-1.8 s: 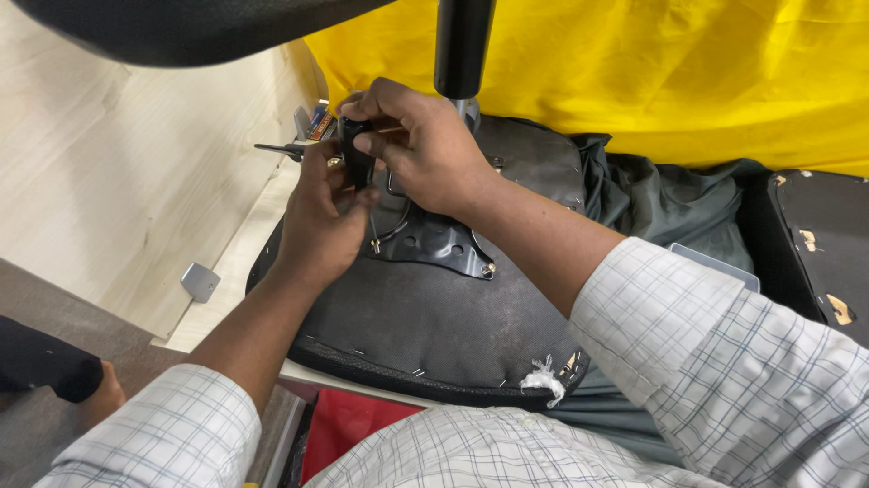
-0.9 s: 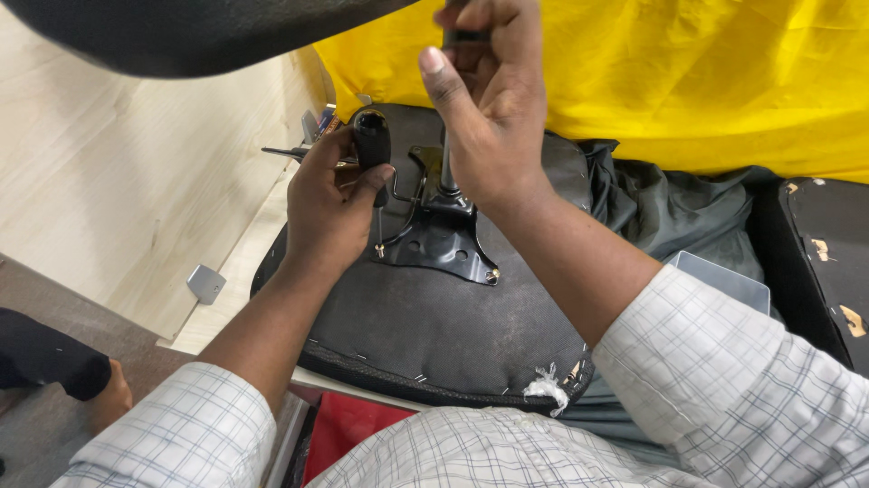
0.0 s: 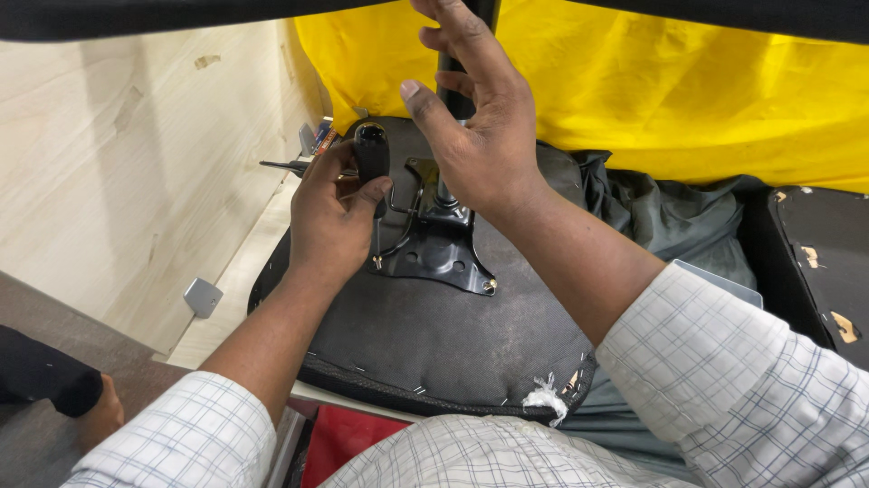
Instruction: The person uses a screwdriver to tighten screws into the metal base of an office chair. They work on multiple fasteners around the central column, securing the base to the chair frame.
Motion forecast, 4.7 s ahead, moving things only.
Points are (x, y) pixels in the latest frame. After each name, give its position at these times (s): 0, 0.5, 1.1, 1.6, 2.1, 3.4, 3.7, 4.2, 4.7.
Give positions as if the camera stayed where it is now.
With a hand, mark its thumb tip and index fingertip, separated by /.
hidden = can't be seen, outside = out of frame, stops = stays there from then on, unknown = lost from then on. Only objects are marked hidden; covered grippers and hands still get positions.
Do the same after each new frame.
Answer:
black-handled screwdriver: (373, 168) (373, 167) (379, 174) (376, 177) (397, 177) (388, 186) (398, 189) (383, 189) (388, 197)
left hand: (387, 181)/(364, 146) (390, 180)/(364, 146) (393, 202)/(369, 176) (390, 208)/(389, 190) (401, 205)/(404, 194) (389, 260)/(383, 258) stops
right hand: (411, 93)/(438, 7) (386, 114)/(399, 15) (359, 152)/(372, 123) (374, 154)/(356, 114) (399, 146)/(403, 136) (377, 164)/(369, 139) (368, 159)/(388, 145) (367, 149)/(375, 140) (371, 149)/(384, 136)

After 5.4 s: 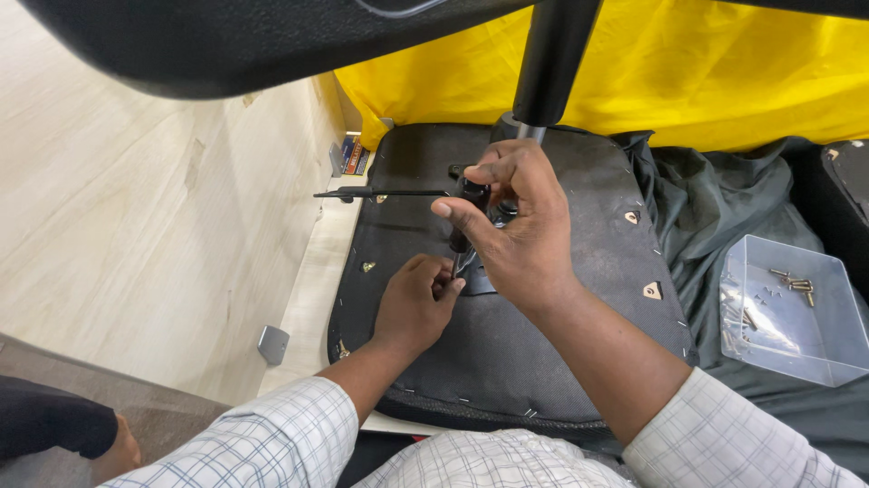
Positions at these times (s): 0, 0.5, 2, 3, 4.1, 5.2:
black-handled screwdriver: (463, 226) (467, 227) (463, 200) (428, 218) (444, 217) (463, 214)
right hand: (440, 205)/(475, 179) (445, 198)/(478, 186) (471, 180)/(475, 167) (409, 217)/(426, 191) (429, 199)/(451, 175) (463, 193)/(450, 160)

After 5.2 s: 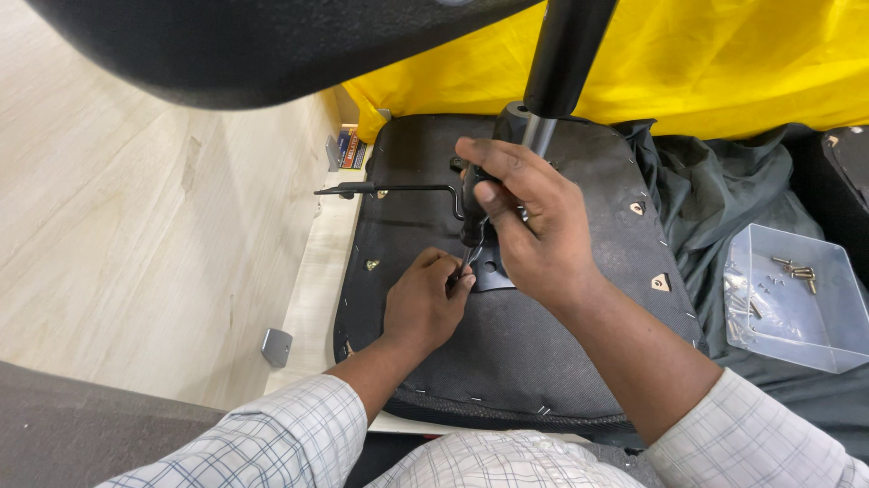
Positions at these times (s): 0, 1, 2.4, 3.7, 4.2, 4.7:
black-handled screwdriver: (474, 210) (469, 212) (485, 215) (491, 202) (486, 204) (464, 213)
right hand: (479, 189)/(465, 156) (459, 216)/(446, 166) (458, 206)/(463, 169) (460, 213)/(485, 161) (460, 223)/(488, 167) (469, 211)/(472, 161)

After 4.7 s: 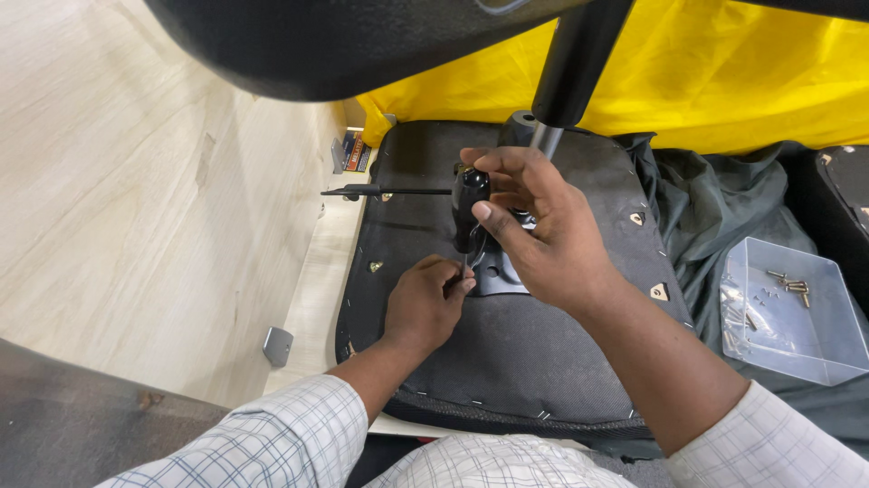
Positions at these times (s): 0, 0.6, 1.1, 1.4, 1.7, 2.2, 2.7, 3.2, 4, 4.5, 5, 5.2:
black-handled screwdriver: (468, 214) (499, 213) (501, 223) (496, 217) (490, 202) (486, 205) (473, 214) (481, 212) (475, 213) (490, 216) (482, 219) (492, 223)
right hand: (475, 212)/(480, 163) (498, 193)/(497, 152) (500, 200)/(496, 157) (508, 236)/(482, 171) (486, 211)/(490, 158) (489, 201)/(489, 165) (497, 217)/(488, 181) (469, 216)/(493, 168) (470, 216)/(486, 176) (479, 222)/(497, 180) (493, 219)/(494, 187) (482, 208)/(500, 178)

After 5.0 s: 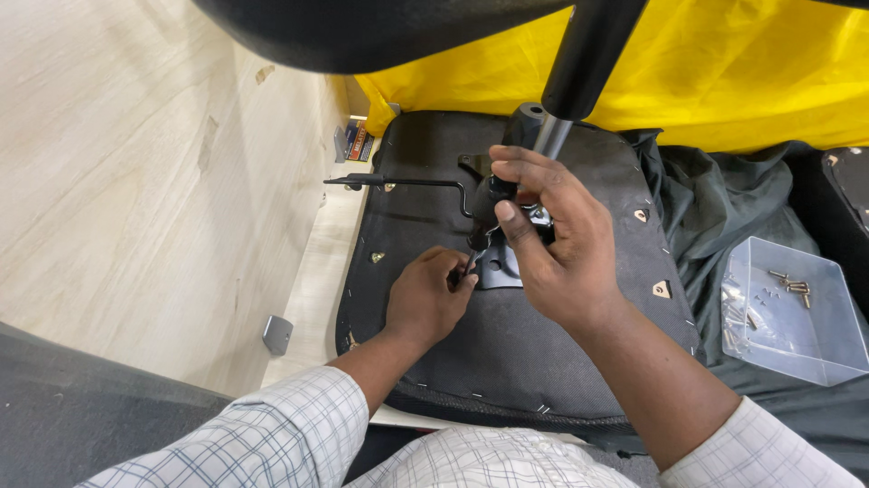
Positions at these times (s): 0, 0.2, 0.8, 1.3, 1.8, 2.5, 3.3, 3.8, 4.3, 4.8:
right hand: (501, 212)/(504, 178) (490, 200)/(509, 170) (494, 201)/(497, 165) (494, 197)/(506, 176) (474, 194)/(503, 177) (473, 189)/(492, 167) (463, 200)/(480, 183) (468, 192)/(486, 179) (475, 197)/(498, 191) (483, 204)/(503, 192)

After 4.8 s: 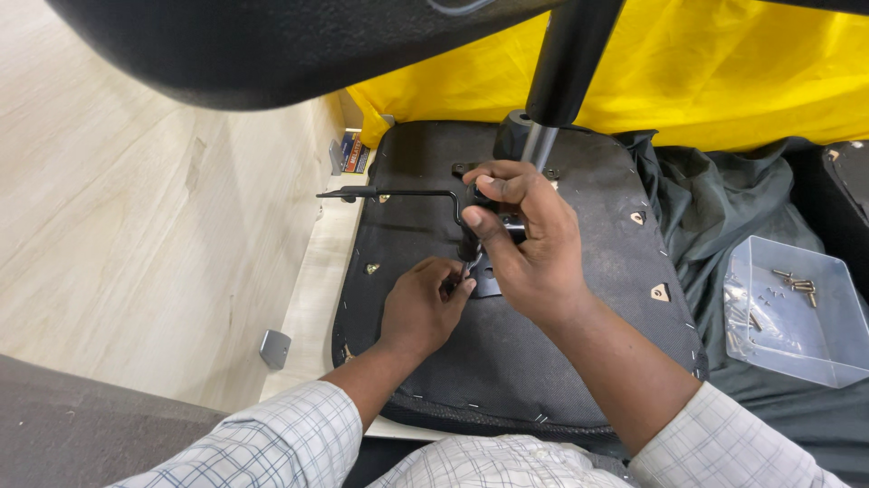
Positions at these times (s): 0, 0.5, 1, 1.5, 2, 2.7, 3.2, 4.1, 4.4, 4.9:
black-handled screwdriver: (471, 226) (468, 220) (475, 216) (471, 225) (489, 211) (482, 211) (470, 214) (472, 217) (472, 225) (476, 218)
right hand: (469, 214)/(489, 202) (474, 209)/(471, 188) (494, 204)/(475, 175) (465, 215)/(472, 186) (471, 197)/(498, 171) (494, 194)/(496, 163) (488, 196)/(473, 175) (467, 202)/(476, 178) (442, 221)/(469, 186) (470, 198)/(485, 175)

